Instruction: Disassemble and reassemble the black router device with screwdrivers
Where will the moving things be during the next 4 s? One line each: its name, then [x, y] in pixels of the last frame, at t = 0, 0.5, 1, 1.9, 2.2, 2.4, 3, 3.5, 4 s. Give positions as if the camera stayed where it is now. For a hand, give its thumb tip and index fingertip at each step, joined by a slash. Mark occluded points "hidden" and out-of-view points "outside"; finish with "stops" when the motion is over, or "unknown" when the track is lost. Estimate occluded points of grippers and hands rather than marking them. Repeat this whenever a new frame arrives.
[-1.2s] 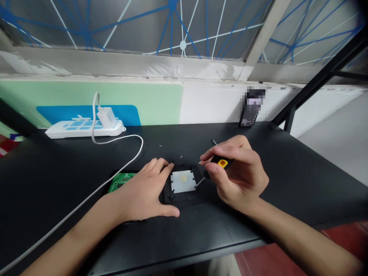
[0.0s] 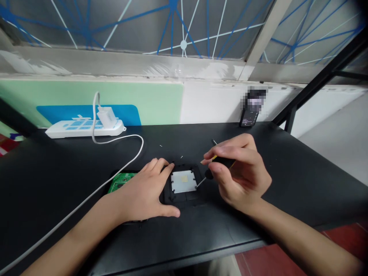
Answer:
right hand: [210, 167]/[218, 149] [207, 165]/[214, 147] [211, 167]/[216, 150] [231, 161]/[222, 147] [208, 164]/[215, 149] [230, 158]/[224, 143] [229, 159]/[222, 145] [223, 163]/[222, 143] [225, 162]/[222, 141]

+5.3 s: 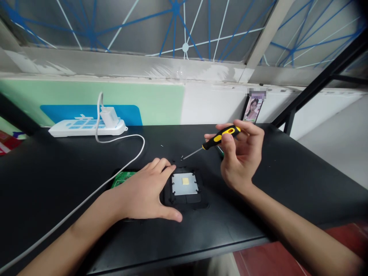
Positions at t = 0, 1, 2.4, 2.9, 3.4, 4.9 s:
black and yellow screwdriver: [212, 143] [202, 147] [201, 158] [196, 160] [197, 161] [180, 169]
left hand: [182, 218]/[179, 170] [184, 189]/[181, 164] [184, 214]/[177, 173] [185, 213]/[178, 174] [186, 212]/[179, 175] [186, 217]/[187, 169]
right hand: [224, 137]/[234, 125] [212, 144]/[221, 134] [204, 157]/[215, 135] [200, 159]/[210, 138] [200, 159]/[211, 138] [185, 159]/[176, 148]

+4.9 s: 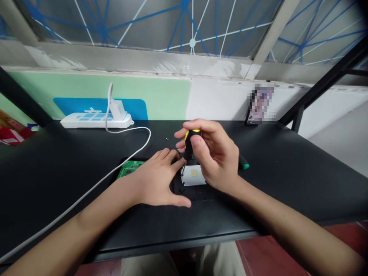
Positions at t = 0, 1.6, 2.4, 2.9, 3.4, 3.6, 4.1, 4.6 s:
left hand: [192, 205]/[192, 161] [193, 206]/[196, 161] [192, 206]/[190, 167] [193, 206]/[193, 166] [191, 205]/[189, 168] [193, 205]/[193, 166] [194, 206]/[195, 164] [193, 207]/[193, 167]
right hand: [194, 141]/[185, 129] [179, 138]/[185, 123] [195, 142]/[184, 126] [196, 139]/[189, 121] [194, 136]/[194, 119] [198, 138]/[192, 121] [192, 142]/[192, 117] [184, 143]/[189, 123]

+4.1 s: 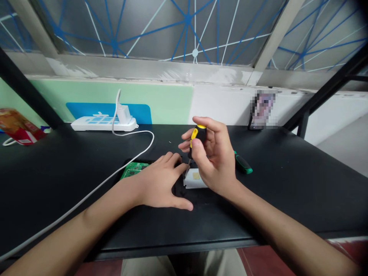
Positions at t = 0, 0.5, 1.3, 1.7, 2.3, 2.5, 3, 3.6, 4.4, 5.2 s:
left hand: [196, 209]/[197, 166] [195, 210]/[195, 170] [195, 208]/[196, 170] [196, 209]/[195, 171] [195, 209]/[195, 171] [194, 208]/[190, 173] stops
right hand: [193, 143]/[193, 119] [186, 144]/[191, 125] [201, 142]/[193, 122] [191, 144]/[193, 126] [195, 144]/[197, 124] [206, 143]/[198, 124] [204, 142]/[199, 123] [201, 141]/[199, 123] [199, 145]/[197, 127] [204, 139]/[203, 121]

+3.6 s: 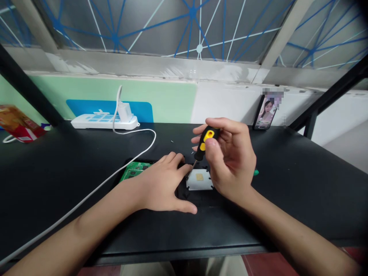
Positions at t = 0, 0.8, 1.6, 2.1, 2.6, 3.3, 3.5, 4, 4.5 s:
black and yellow screwdriver: [201, 151] [201, 153] [203, 150] [226, 133] [221, 136] [220, 135] [221, 135] [231, 135] [222, 156]
left hand: [196, 211]/[193, 173] [197, 211]/[194, 171] [197, 211]/[193, 172] [197, 214]/[193, 173] [193, 219]/[193, 171] [200, 201]/[198, 162] [200, 201]/[198, 161] [197, 193]/[195, 161] [196, 217]/[190, 162]
right hand: [208, 142]/[206, 122] [205, 146]/[204, 126] [210, 140]/[210, 119] [235, 117]/[242, 113] [229, 123]/[235, 119] [227, 123]/[235, 117] [228, 122]/[235, 117] [240, 116]/[239, 109] [208, 148]/[210, 142]

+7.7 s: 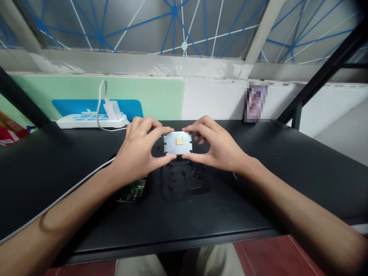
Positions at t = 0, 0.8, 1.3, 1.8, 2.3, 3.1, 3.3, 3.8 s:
left hand: [171, 151]/[172, 131] [174, 157]/[173, 138] [181, 153]/[174, 126] [183, 162]/[180, 133] [174, 152]/[172, 130] [170, 151]/[171, 133] stops
right hand: [185, 156]/[183, 133] [178, 165]/[175, 137] [176, 171]/[176, 131] [175, 166]/[173, 138] [177, 157]/[177, 131] [180, 158]/[178, 131] stops

